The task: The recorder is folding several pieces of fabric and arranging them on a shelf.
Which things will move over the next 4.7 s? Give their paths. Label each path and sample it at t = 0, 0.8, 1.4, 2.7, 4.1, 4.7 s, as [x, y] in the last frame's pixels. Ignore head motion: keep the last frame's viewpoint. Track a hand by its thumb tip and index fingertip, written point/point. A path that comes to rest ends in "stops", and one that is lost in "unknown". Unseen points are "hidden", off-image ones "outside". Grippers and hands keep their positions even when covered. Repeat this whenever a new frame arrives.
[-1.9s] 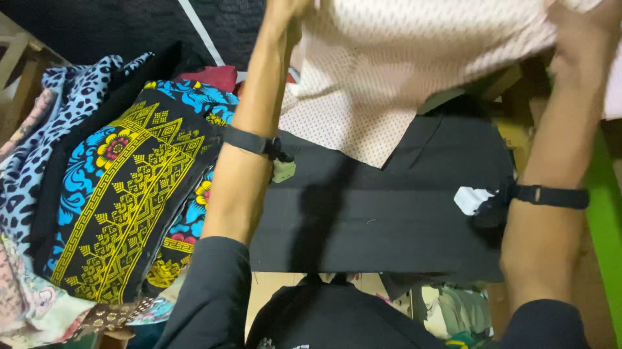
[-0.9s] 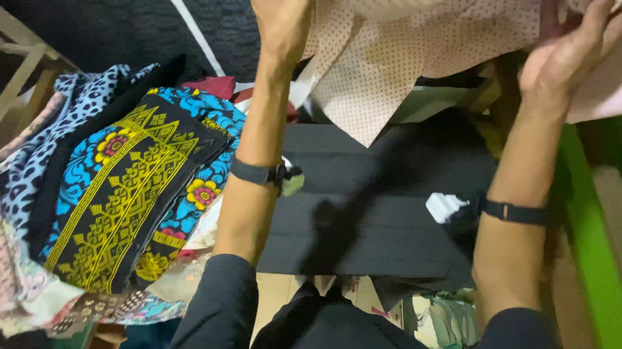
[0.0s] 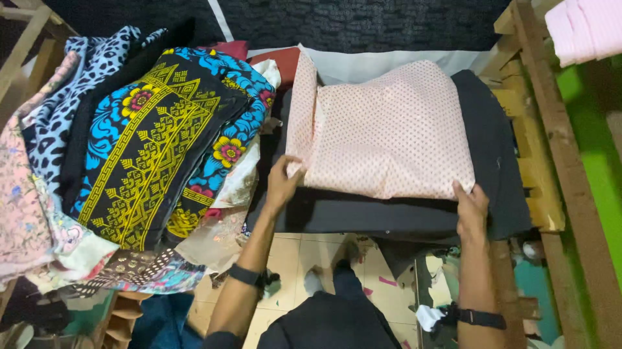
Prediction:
pale pink dotted fabric: [381, 136] [369, 156] [360, 173] [357, 149] [357, 139] [354, 153]
left hand: [302, 170]/[296, 163] [313, 234]/[296, 206] [288, 220]/[280, 209] [309, 177]/[303, 173] [296, 202]/[283, 182] [318, 237]/[309, 199]
right hand: [454, 184]/[456, 180] [436, 228]/[461, 215] [435, 226]/[443, 215] [360, 89]/[358, 79] [312, 115]/[316, 89] [387, 201]/[404, 179]

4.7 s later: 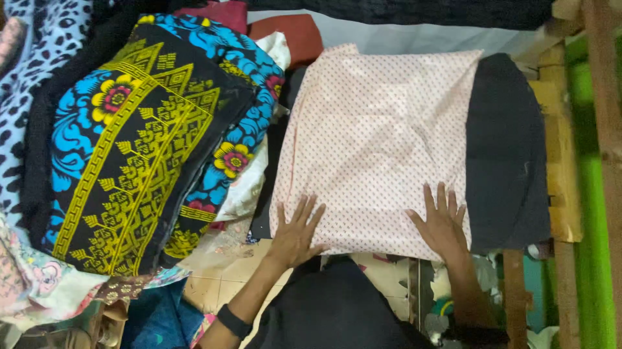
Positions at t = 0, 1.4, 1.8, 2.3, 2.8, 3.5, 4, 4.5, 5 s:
pale pink dotted fabric: [377, 153] [359, 171] [359, 181] [374, 184] [391, 157] [393, 128] [386, 126] [392, 127] [392, 128]
left hand: [329, 248]/[322, 205] [264, 247]/[251, 240] [277, 259]/[286, 241] [277, 270]/[289, 262] [285, 198]/[279, 190] [321, 143]/[305, 123] [327, 146]/[318, 122] [346, 166]/[331, 138] [344, 176]/[329, 142]
right hand: [409, 212]/[429, 187] [407, 268]/[403, 236] [421, 279]/[413, 247] [444, 288]/[432, 262] [482, 224]/[491, 214] [463, 152]/[492, 145] [442, 154]/[474, 138] [386, 164]/[401, 140] [417, 179]/[443, 153]

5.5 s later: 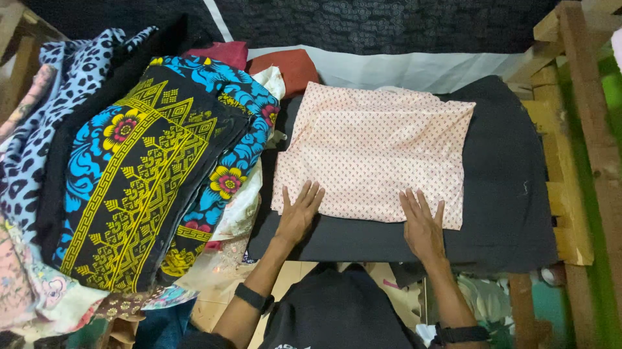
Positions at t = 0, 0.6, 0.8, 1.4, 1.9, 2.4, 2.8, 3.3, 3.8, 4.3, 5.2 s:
pale pink dotted fabric: [373, 155] [369, 190] [368, 206] [375, 188] [374, 166] [371, 163] [372, 164] [369, 165] [366, 182] [360, 228] [365, 222]
left hand: [311, 210]/[321, 189] [301, 259]/[314, 240] [301, 274]/[314, 256] [288, 225]/[293, 213] [298, 151]/[301, 141] [353, 183]/[344, 155] [335, 180]/[316, 153] [322, 205]/[321, 170] [306, 216]/[318, 196] [294, 269]/[306, 248] [282, 229]/[280, 222]
right hand: [411, 222]/[404, 195] [413, 268]/[400, 245] [414, 285]/[405, 258] [446, 242]/[457, 232] [436, 165]/[462, 154] [362, 186]/[364, 163] [401, 176]/[424, 156] [408, 216]/[418, 176] [420, 228]/[413, 204] [413, 283]/[406, 255] [443, 254]/[451, 241]

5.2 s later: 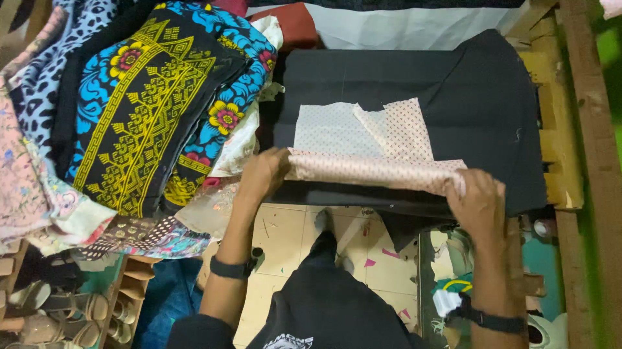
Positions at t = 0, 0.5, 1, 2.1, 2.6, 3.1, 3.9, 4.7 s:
pale pink dotted fabric: [369, 157] [376, 134] [373, 129] [355, 178] [359, 186] [364, 190] [374, 177] [378, 173]
left hand: [287, 167]/[285, 160] [292, 123]/[290, 104] [326, 151]/[333, 125] [321, 207]/[312, 178] [339, 180]/[328, 153] [324, 186]/[302, 156] [372, 163]/[363, 139] [367, 150]/[364, 152]
right hand: [448, 186]/[456, 174] [438, 128]/[465, 109] [405, 165]/[402, 128] [375, 211]/[386, 183] [357, 188]/[368, 162] [406, 189]/[433, 169] [366, 217]/[367, 224] [400, 202]/[393, 184]

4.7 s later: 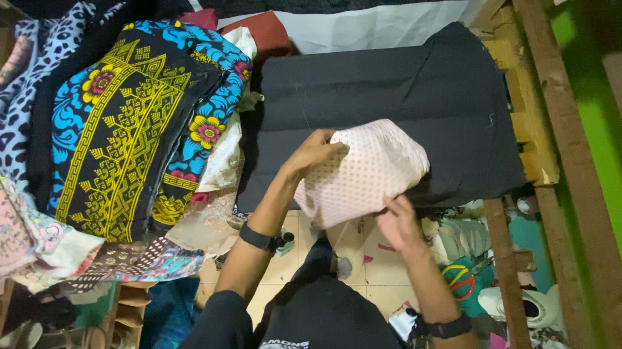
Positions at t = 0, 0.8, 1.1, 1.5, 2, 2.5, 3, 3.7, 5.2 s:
pale pink dotted fabric: [362, 172] [367, 78] [356, 138] [363, 106] [365, 121] [355, 153] [353, 145] [352, 154] [354, 155]
left hand: [348, 150]/[346, 152] [331, 115]/[333, 113] [324, 147]/[323, 163] [332, 93]/[329, 95] [335, 163]/[327, 155] [329, 179]/[320, 184] [347, 144]/[339, 122] [351, 153]/[330, 129] [326, 169]/[331, 146]
right hand: [385, 198]/[378, 180] [407, 115]/[401, 104] [395, 144]/[384, 149] [393, 92]/[390, 85] [393, 153]/[397, 138] [381, 167]/[387, 163] [359, 143]/[363, 117] [352, 150]/[367, 125] [385, 171]/[382, 147]

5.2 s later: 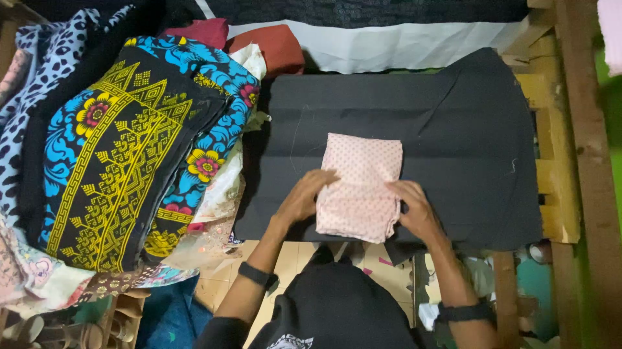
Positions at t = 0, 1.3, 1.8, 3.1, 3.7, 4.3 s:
left hand: [329, 200]/[336, 177] [332, 186]/[318, 174] [333, 174]/[320, 179] [341, 189]/[339, 175] [343, 175]/[342, 157] [344, 171]/[341, 162]
right hand: [390, 206]/[390, 182] [381, 202]/[391, 185] [383, 173]/[397, 175] [356, 191]/[353, 179] [367, 169]/[366, 160] [350, 208]/[353, 173]

